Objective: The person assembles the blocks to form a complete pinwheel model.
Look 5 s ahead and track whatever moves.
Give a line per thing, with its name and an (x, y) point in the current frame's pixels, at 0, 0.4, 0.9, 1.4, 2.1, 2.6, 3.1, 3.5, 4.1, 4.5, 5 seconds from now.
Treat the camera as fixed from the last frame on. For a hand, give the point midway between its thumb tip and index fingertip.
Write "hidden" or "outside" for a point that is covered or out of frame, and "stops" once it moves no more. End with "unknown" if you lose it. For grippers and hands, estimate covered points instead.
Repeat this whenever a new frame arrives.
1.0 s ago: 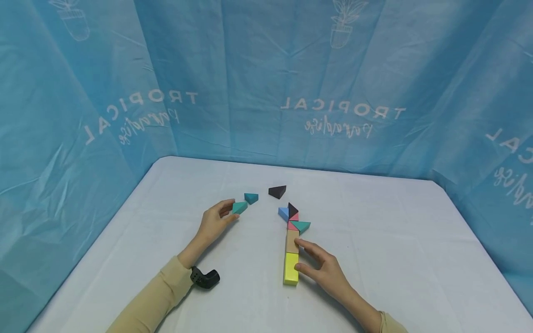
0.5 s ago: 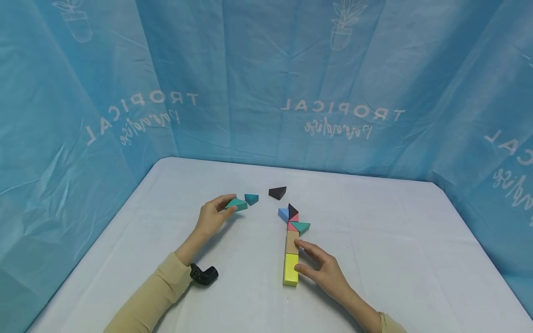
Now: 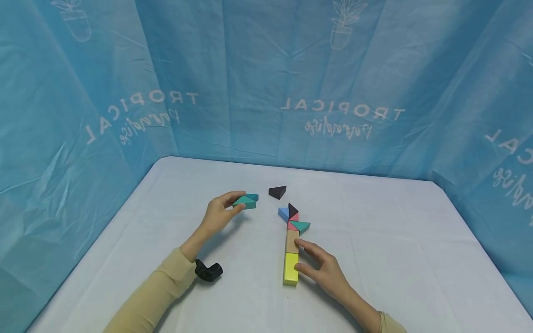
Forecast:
large turquoise-green triangular block: (245, 203) (261, 205) (271, 211) (273, 214) (278, 214) stops
left hand: (240, 198) (257, 201) (267, 206) (270, 209) (273, 211) (269, 201) (247, 187) (243, 194) (248, 191) (247, 193) (239, 185)

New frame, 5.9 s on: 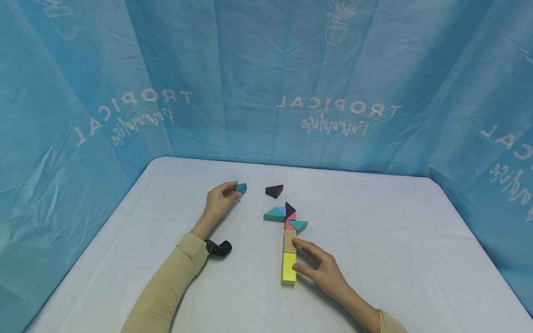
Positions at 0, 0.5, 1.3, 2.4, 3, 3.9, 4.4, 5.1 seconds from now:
small teal-blue triangular block: (242, 189) (256, 187) (278, 206) (277, 226) (278, 223) stops
left hand: (234, 188) (248, 186) (270, 205) (269, 224) (270, 222) (265, 182) (273, 187) (264, 186)

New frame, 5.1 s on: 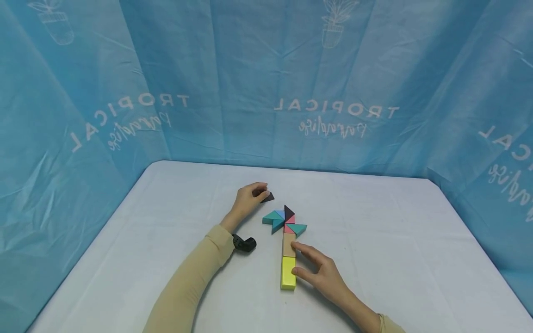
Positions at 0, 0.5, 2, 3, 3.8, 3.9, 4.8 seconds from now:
black triangular block: (266, 196) (260, 195) (254, 188) (276, 210) (275, 228) (275, 231) (275, 241)
left hand: (262, 189) (255, 186) (247, 189) (267, 210) (267, 230) (267, 232) (267, 239)

